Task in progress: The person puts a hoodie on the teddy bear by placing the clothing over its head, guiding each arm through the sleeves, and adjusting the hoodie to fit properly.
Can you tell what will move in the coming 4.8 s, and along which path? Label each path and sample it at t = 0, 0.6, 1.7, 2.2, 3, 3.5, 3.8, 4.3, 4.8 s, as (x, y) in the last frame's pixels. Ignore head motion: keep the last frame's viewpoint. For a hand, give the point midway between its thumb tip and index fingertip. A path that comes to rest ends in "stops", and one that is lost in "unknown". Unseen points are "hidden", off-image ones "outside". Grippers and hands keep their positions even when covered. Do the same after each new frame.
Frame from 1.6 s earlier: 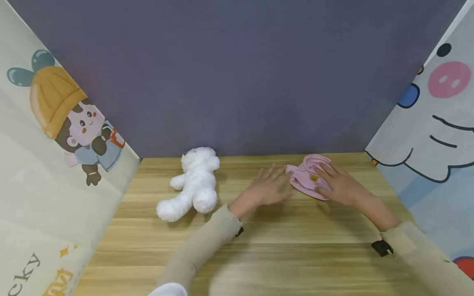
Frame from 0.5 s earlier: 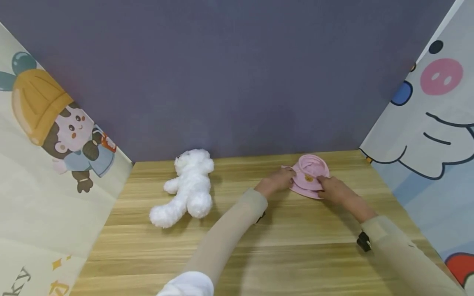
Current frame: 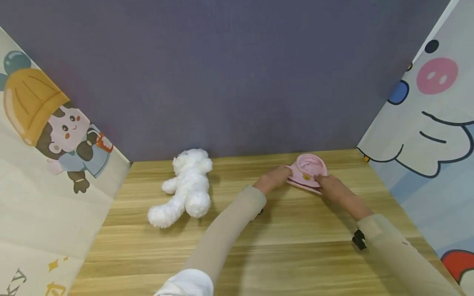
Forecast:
small pink hoodie: (307, 174) (304, 171) (260, 150) (239, 145) (192, 136) (178, 139) (179, 145) (192, 159) (193, 159)
left hand: (291, 179) (286, 166) (237, 138) (214, 136) (167, 134) (156, 138) (160, 148) (176, 174) (172, 180)
right hand: (321, 183) (322, 173) (276, 147) (255, 141) (207, 129) (189, 129) (187, 140) (201, 167) (211, 170)

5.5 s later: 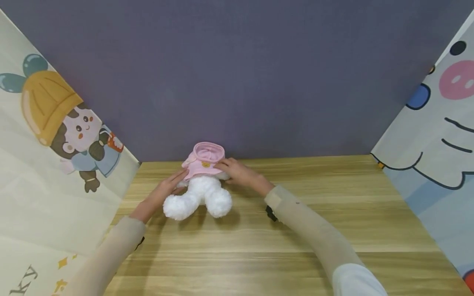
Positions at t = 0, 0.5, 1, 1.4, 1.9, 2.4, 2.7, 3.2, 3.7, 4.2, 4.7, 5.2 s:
white plush teddy bear: (202, 185) (206, 187) (238, 190) (257, 198) (259, 202) (267, 208) (265, 208) (264, 209) stops
small pink hoodie: (205, 161) (210, 164) (239, 167) (260, 173) (262, 177) (268, 182) (266, 183) (265, 184) (264, 187) (265, 182) (266, 160) (260, 152)
left hand: (186, 182) (191, 183) (221, 184) (241, 189) (243, 193) (249, 198) (248, 199) (247, 199) (246, 203) (254, 197) (252, 153) (250, 144)
right hand: (220, 175) (226, 176) (255, 179) (276, 188) (279, 193) (287, 196) (284, 198) (283, 198) (281, 202) (282, 184) (287, 153) (278, 147)

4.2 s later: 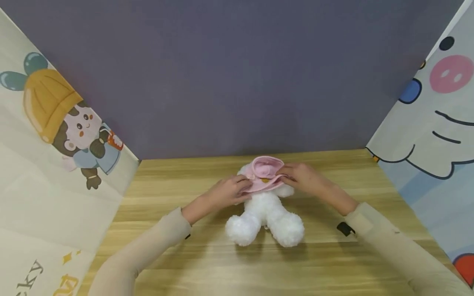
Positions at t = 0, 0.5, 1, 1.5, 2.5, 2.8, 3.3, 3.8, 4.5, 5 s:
small pink hoodie: (264, 176) (264, 155) (258, 148) (255, 157) (256, 160) (256, 160) (256, 161) (262, 162) stops
left hand: (253, 191) (250, 149) (248, 140) (249, 160) (240, 167) (239, 173) (241, 181) (244, 179) (250, 179) (249, 178)
right hand: (280, 178) (284, 147) (276, 143) unknown

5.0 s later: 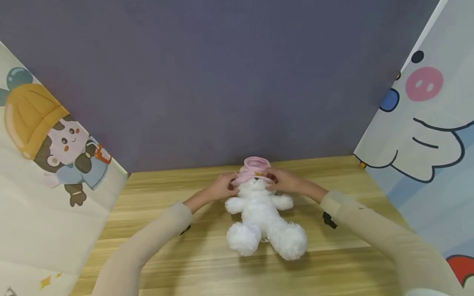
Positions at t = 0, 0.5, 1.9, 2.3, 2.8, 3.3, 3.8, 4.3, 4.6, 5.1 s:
small pink hoodie: (253, 170) (255, 171) (253, 169) (255, 168) (254, 172) (252, 174) (254, 178) (253, 179) (249, 181) (249, 184)
left hand: (240, 188) (242, 189) (247, 186) (249, 186) (250, 183) (249, 185) (247, 187) (248, 185) (253, 180) (244, 181)
right hand: (268, 185) (271, 182) (265, 183) (262, 186) (257, 185) (257, 184) (266, 197) (267, 187) (262, 185) (264, 190)

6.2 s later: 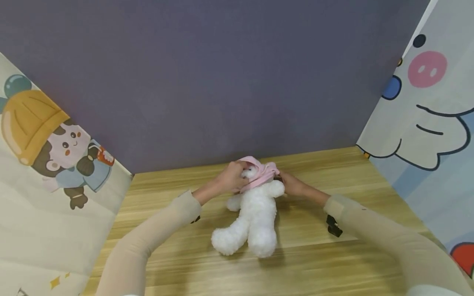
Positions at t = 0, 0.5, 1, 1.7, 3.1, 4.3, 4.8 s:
white plush teddy bear: (256, 207) (256, 213) (253, 218) (255, 215) (263, 212) (274, 213) (273, 214)
small pink hoodie: (259, 174) (261, 177) (258, 182) (259, 183) (257, 185) (267, 185) (271, 183)
left hand: (250, 176) (250, 177) (245, 183) (249, 185) (241, 204) (256, 192) (259, 181)

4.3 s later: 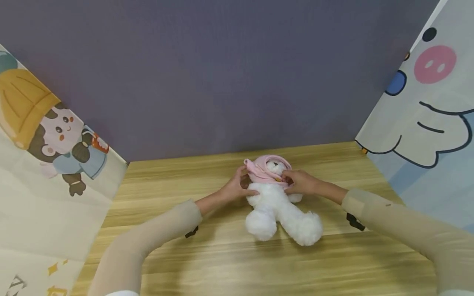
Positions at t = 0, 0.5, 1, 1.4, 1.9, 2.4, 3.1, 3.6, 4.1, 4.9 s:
white plush teddy bear: (273, 199) (273, 200) (265, 201) (267, 203) (269, 202) (263, 206) (260, 208) (265, 200) (265, 198) (268, 209)
small pink hoodie: (267, 172) (271, 170) (268, 170) (268, 170) (270, 167) (265, 176) (255, 182) (263, 173) (266, 172) (272, 182)
left hand: (256, 179) (259, 169) (254, 170) (254, 166) (257, 166) (242, 176) (246, 200) (248, 187) (263, 168) (264, 177)
right hand: (288, 189) (291, 191) (285, 192) (286, 193) (289, 191) (282, 195) (270, 193) (279, 182) (270, 162) (274, 169)

